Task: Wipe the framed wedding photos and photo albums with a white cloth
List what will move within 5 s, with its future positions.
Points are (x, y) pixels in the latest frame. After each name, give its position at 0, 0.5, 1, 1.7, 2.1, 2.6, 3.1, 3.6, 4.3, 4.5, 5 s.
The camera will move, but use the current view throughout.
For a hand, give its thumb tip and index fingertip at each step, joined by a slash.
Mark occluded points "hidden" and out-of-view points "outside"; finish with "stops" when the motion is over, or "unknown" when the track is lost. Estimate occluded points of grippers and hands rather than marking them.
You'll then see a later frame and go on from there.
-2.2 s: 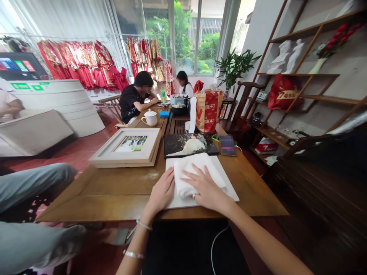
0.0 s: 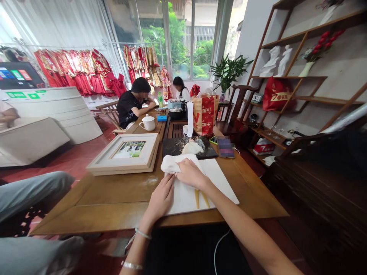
folded white cloth: (179, 163) (200, 174) (216, 176) (212, 203) (213, 176) (202, 189) (209, 175) (202, 206) (216, 165) (218, 179) (218, 187)
right hand: (178, 173)/(174, 170) (196, 194)/(184, 178) (221, 192)/(207, 176) (228, 229)/(196, 208) (218, 190)/(203, 172) (206, 214)/(185, 195) (204, 191)/(194, 175) (214, 236)/(183, 212) (219, 180)/(204, 166) (225, 198)/(204, 180) (227, 208)/(201, 191)

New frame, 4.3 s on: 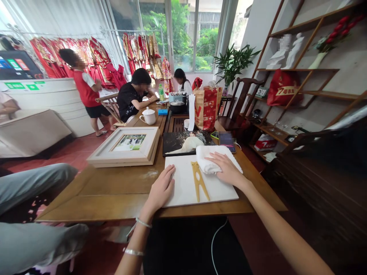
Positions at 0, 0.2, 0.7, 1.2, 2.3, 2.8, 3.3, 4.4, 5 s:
folded white cloth: (217, 159) (219, 172) (218, 181) (194, 196) (212, 158) (228, 194) (211, 161) (211, 161) (212, 171)
white wedding photo plaque with yellow stand: (198, 179) (197, 178) (197, 178) (200, 170) (198, 178) stops
left hand: (172, 179)/(176, 168) (173, 179)/(177, 168) (173, 178)/(176, 168) (165, 170)/(171, 165) (171, 177)/(174, 170) stops
right hand: (219, 173)/(205, 160) (225, 191)/(204, 173) (227, 201)/(201, 183) (198, 217)/(175, 204) (212, 168)/(199, 158) (240, 219)/(208, 197) (212, 175)/(198, 160) (209, 171)/(200, 158) (217, 179)/(211, 166)

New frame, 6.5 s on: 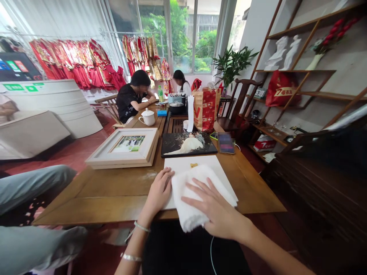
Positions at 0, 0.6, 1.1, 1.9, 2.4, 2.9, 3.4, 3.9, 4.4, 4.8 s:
folded white cloth: (201, 194) (207, 168) (194, 207) (221, 177) (217, 165) (221, 187) (202, 177) (205, 168) (179, 162) (216, 169)
white wedding photo plaque with yellow stand: (198, 172) (195, 182) (197, 176) (195, 181) stops
left hand: (171, 180)/(175, 175) (170, 180)/(175, 174) (168, 176)/(175, 173) (174, 182)/(174, 171) (174, 182)/(174, 172) (174, 182)/(174, 172) (174, 182)/(174, 172) (174, 182)/(174, 172) (174, 183)/(175, 172) (172, 182)/(165, 170)
right hand: (210, 221)/(181, 199) (202, 184)/(191, 168) (191, 235)/(174, 211) (231, 195)/(207, 176) (216, 182)/(199, 164) (232, 207)/(204, 184) (207, 196)/(183, 179) (205, 182)/(191, 169) (175, 172)/(167, 163) (225, 190)/(206, 172)

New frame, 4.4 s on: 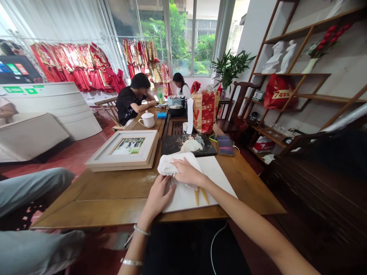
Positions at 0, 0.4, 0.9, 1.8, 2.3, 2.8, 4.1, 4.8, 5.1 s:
folded white cloth: (179, 164) (215, 171) (231, 175) (240, 172) (242, 177) stops
white wedding photo plaque with yellow stand: (196, 184) (194, 183) (201, 181) (177, 191) (161, 195) (238, 151) (232, 188) (240, 195) (214, 146)
dark wedding photo plaque: (188, 145) (188, 145) (188, 145) (188, 145) (188, 145) hidden (186, 141) (176, 116) (160, 112)
left hand: (174, 185)/(175, 175) (172, 184)/(165, 172) (174, 184)/(167, 172) (142, 182)/(130, 172) unknown
right hand: (175, 174)/(167, 166) (225, 192)/(206, 174) (232, 198)/(214, 177) (231, 198)/(223, 174) (191, 216)/(183, 200) (217, 193)/(218, 182) (243, 192)/(242, 182) (248, 202)/(240, 188) (198, 156)/(205, 154)

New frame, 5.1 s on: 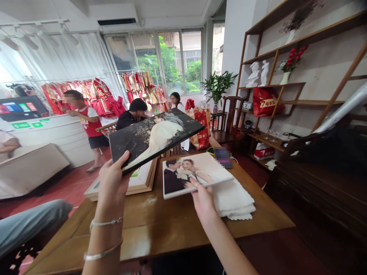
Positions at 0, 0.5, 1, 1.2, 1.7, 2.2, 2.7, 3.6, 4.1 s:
folded white cloth: (232, 198) (232, 198) (232, 198) (232, 198) (232, 198) (231, 203) (280, 179) (227, 187) (220, 175)
white wedding photo plaque with yellow stand: (194, 173) (182, 166) (185, 168) (189, 169) (186, 166) stops
dark wedding photo plaque: (156, 137) (159, 146) (167, 152) (171, 154) (179, 159) (180, 187) (192, 208) (201, 210) (202, 204)
left hand: (129, 154)/(125, 152) (130, 164)/(127, 162) (140, 168)/(138, 167) (144, 170)/(142, 169) (152, 177)/(149, 175) (148, 213)/(144, 209) (158, 231)/(146, 228) (174, 221)/(162, 222) (177, 216)/(165, 224)
right hand: (191, 177)/(198, 173) (184, 162)/(184, 162) (183, 162)/(182, 161) (187, 164)/(184, 164) unknown

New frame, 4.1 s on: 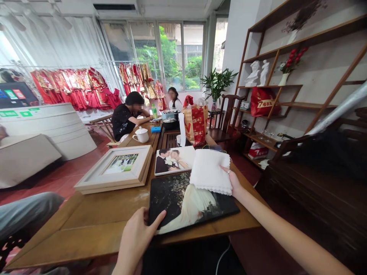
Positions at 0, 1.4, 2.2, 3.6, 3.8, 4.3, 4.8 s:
folded white cloth: (211, 171) (225, 157) (214, 159) (206, 173) (215, 201) (207, 177) (202, 226)
left hand: (165, 211)/(152, 219) (167, 200)/(167, 185) stops
right hand: (219, 168)/(215, 165) (231, 166)/(230, 158) (219, 174)/(201, 160) (209, 188)/(193, 174) (223, 226)/(195, 200) (207, 193)/(191, 176) (214, 260)/(180, 228)

